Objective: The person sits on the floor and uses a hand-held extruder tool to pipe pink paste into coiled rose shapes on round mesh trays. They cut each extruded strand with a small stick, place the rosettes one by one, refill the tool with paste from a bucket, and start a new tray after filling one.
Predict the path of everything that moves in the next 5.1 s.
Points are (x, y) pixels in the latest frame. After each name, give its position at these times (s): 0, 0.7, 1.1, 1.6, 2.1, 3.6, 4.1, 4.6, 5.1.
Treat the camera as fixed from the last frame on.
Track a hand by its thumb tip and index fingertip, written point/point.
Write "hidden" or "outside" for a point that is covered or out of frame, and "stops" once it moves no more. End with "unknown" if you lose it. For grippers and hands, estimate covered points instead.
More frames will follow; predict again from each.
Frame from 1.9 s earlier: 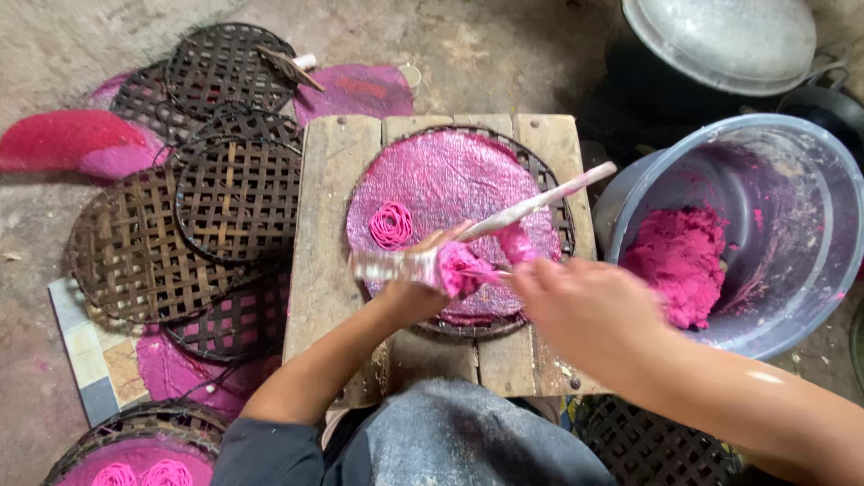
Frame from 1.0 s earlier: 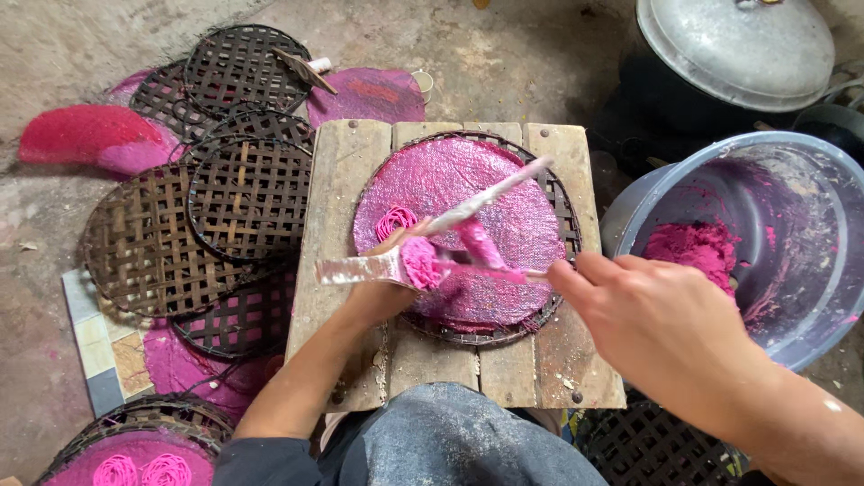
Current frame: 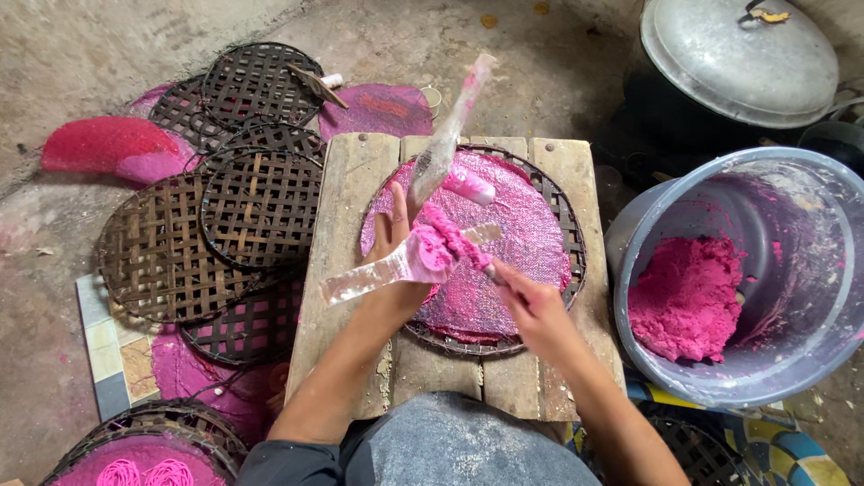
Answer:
wooden extruder press: (425, 243) (495, 303) (477, 348) (520, 315) (641, 343) (460, 263) (455, 259) (474, 250) (485, 236)
flat wooden stick: (483, 265) (590, 314) (661, 347) stops
round woven tray with pink liner: (473, 248) (473, 248) (473, 248) (473, 248) (466, 253) (454, 248) stops
left hand: (441, 250)/(388, 188) (485, 340)/(493, 328) (480, 379)/(480, 348) (511, 345)/(526, 319) (494, 138)/(502, 138) (358, 192)/(372, 188) (359, 186)/(374, 188) (400, 188)/(433, 193) (431, 260)/(424, 229)
right hand: (499, 293)/(489, 262) (643, 309)/(670, 273) (594, 365)/(539, 314) (577, 389)/(542, 305) (596, 398)/(617, 341) (517, 281)/(518, 312) (500, 275)/(510, 306) (521, 262)/(522, 258) (532, 258)/(523, 259)

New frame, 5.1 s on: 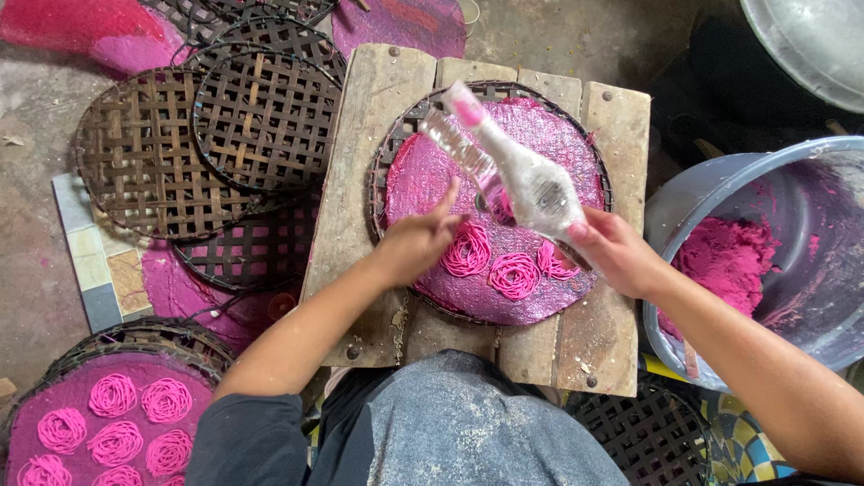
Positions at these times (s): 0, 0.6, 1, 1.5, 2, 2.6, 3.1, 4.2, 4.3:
wooden extruder press: (520, 192) (457, 168) (458, 156) (462, 149) (486, 128) (474, 104) (469, 101) (532, 97) (522, 152)
left hand: (462, 213)/(454, 176) (327, 81)/(359, 93) (332, 74)/(365, 89) (347, 65)/(388, 63) (418, 178)/(417, 129) outside/(391, 29) (356, 4)/(392, 35) (452, 89)/(460, 72) (420, 79)/(467, 74)
right hand: (572, 225)/(555, 222) (514, 184)/(514, 211) (507, 169)/(515, 199) (511, 159)/(514, 176) (532, 153)/(519, 160) (525, 121)/(523, 155) (516, 118)/(513, 143) (577, 126)/(557, 141) (577, 165)/(560, 203)

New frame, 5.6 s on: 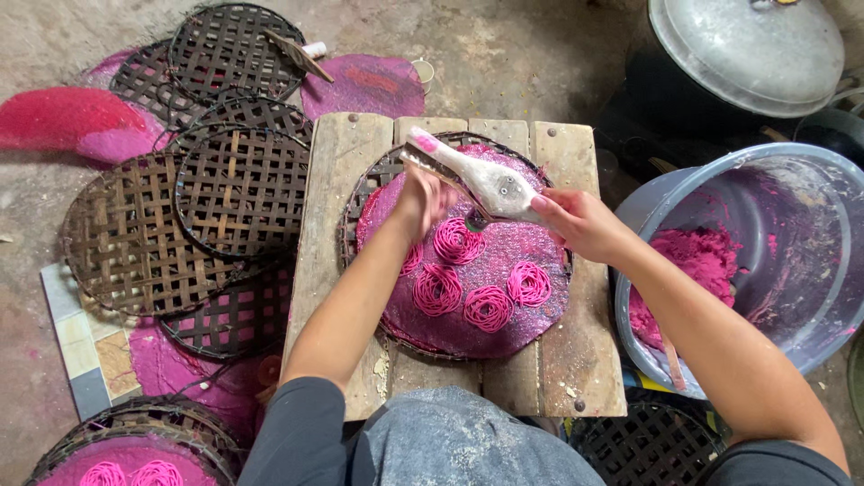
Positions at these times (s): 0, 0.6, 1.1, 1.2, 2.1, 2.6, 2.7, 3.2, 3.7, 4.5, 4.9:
wooden extruder press: (489, 186) (554, 178) (639, 260) (652, 262) (655, 277) (477, 354) (451, 396) (465, 433) (563, 337) (484, 298) (484, 292)
flat wooden stick: (671, 354) (671, 354) (671, 354) (671, 354) (671, 354) (671, 354) (671, 354) (671, 354) (667, 344) (662, 332) (622, 326)
left hand: (413, 142)/(471, 166) (399, 230)/(396, 183) (401, 329)/(359, 280) (394, 329)/(358, 281) (380, 139)/(383, 104) (485, 342)/(498, 318) (489, 394)/(491, 367) (455, 411)/(465, 391) (500, 361)/(514, 367) (464, 333)/(472, 327) (465, 327)/(472, 325)
right hand: (534, 200)/(535, 221) (596, 222)/(561, 227) (658, 321)/(608, 299) (665, 323)/(610, 304) (662, 341)/(612, 315) (526, 397)/(534, 340) (516, 426)/(525, 358) (559, 473)/(563, 450) (710, 335)/(714, 320) (666, 350)/(663, 326) (632, 353)/(623, 321)

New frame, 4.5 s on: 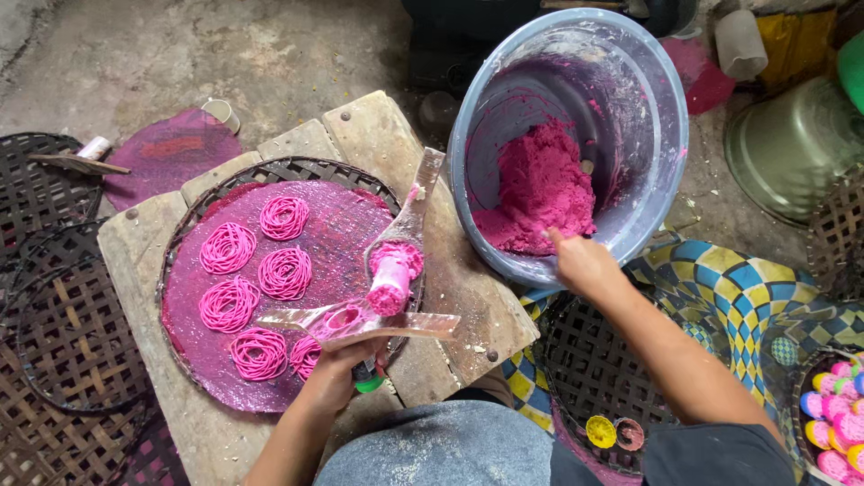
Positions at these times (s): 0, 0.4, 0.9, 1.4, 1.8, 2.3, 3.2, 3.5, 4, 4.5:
wooden extruder press: (375, 304) (371, 300) (335, 301) (307, 311) (304, 309) (274, 307) (270, 261) (378, 287) (377, 398) (340, 331)
flat wooden stick: (551, 236) (515, 251) (471, 278) (343, 328) (323, 334) (327, 319) (393, 259) (396, 278) (403, 346) (403, 346)
left hand: (372, 348)/(379, 337) (370, 342)/(376, 335) (364, 314)/(328, 259) (328, 333)/(318, 297) (329, 323)/(311, 277) (288, 311)/(273, 276) (301, 277)/(270, 252) (387, 336)/(397, 323) (390, 405)/(385, 377) (330, 374)/(304, 331)
right hand: (565, 248)/(554, 228) (539, 268)/(518, 245) (524, 282)/(495, 280) (420, 315)/(365, 293) (392, 321)/(344, 297) (407, 308)/(385, 290) (455, 292)/(432, 267) (482, 233)/(516, 158) (412, 409)/(371, 389) (422, 385)/(368, 376)

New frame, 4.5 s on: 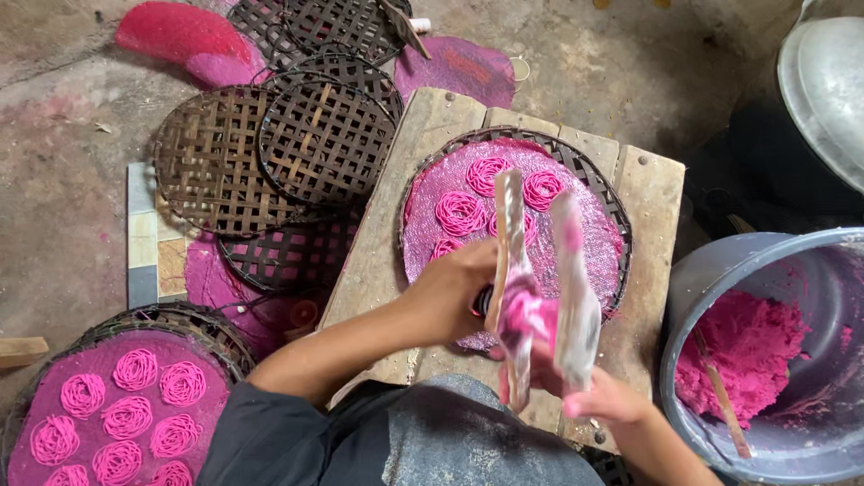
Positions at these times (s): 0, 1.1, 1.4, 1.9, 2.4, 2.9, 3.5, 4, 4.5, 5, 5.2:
wooden extruder press: (537, 308) (577, 265) (549, 247) (556, 251) (583, 237) (608, 253) (601, 290) (615, 289) (645, 288) (643, 262) (640, 247)
left hand: (501, 328)/(520, 284) (500, 145)/(535, 155) (470, 142)/(485, 158) (476, 145)/(493, 158) (511, 171)/(537, 197) (525, 213)/(538, 193) (533, 186)/(548, 207) (539, 186)/(553, 208) (572, 230)/(580, 265) (592, 210)/(603, 218) (561, 135)/(580, 169)
right hand: (577, 407)/(506, 352) (636, 297)/(593, 328) (588, 283)/(577, 326) (596, 278)/(588, 318) (617, 272)/(602, 297) (641, 297)/(610, 325) (639, 327)/(618, 361) (645, 321)/(624, 353) (673, 326)/(649, 335) (670, 304)/(637, 322) (666, 279)/(638, 312)

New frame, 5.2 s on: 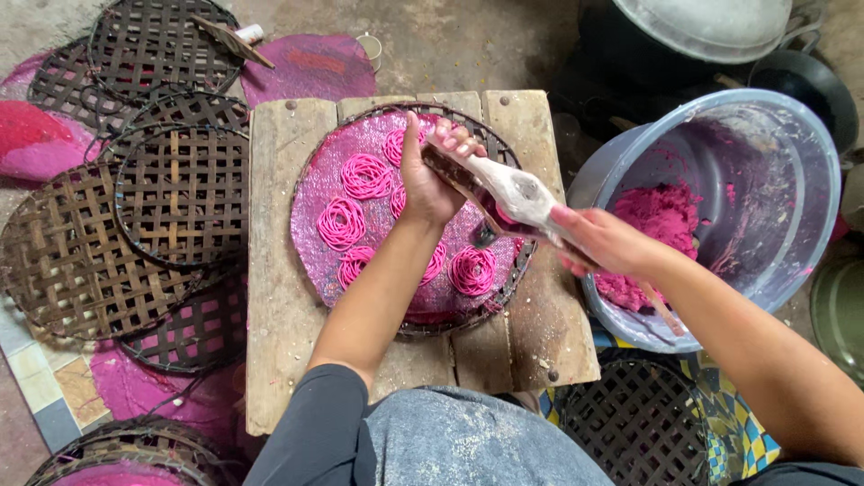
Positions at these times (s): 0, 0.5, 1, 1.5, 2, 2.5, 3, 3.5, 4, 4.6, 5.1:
wooden extruder press: (510, 197) (506, 173) (514, 164) (534, 154) (592, 295) (540, 387) stops
round woven tray with pink liner: (412, 217) (412, 217) (412, 217) (412, 217) (412, 217) (412, 217) (412, 217) (414, 222) (390, 218) (295, 240) outside
left hand: (406, 111)/(437, 138) (408, 104)/(432, 126) (419, 99)/(440, 116) (472, 150)/(476, 150) (362, 224)/(360, 180) (304, 281)/(295, 259) (322, 286)/(307, 263) (284, 248)/(303, 232) (256, 272)/(266, 252) (173, 346)/(171, 320) outside
right hand: (558, 210)/(551, 247) (542, 188)/(542, 193) (552, 182)/(556, 200) (560, 183)/(559, 198) (622, 327)/(608, 308) (582, 358)/(595, 341) (555, 276)/(557, 247) (533, 231)/(531, 217) (535, 236)/(535, 217) (507, 249)/(491, 222) (611, 198)/(596, 182)

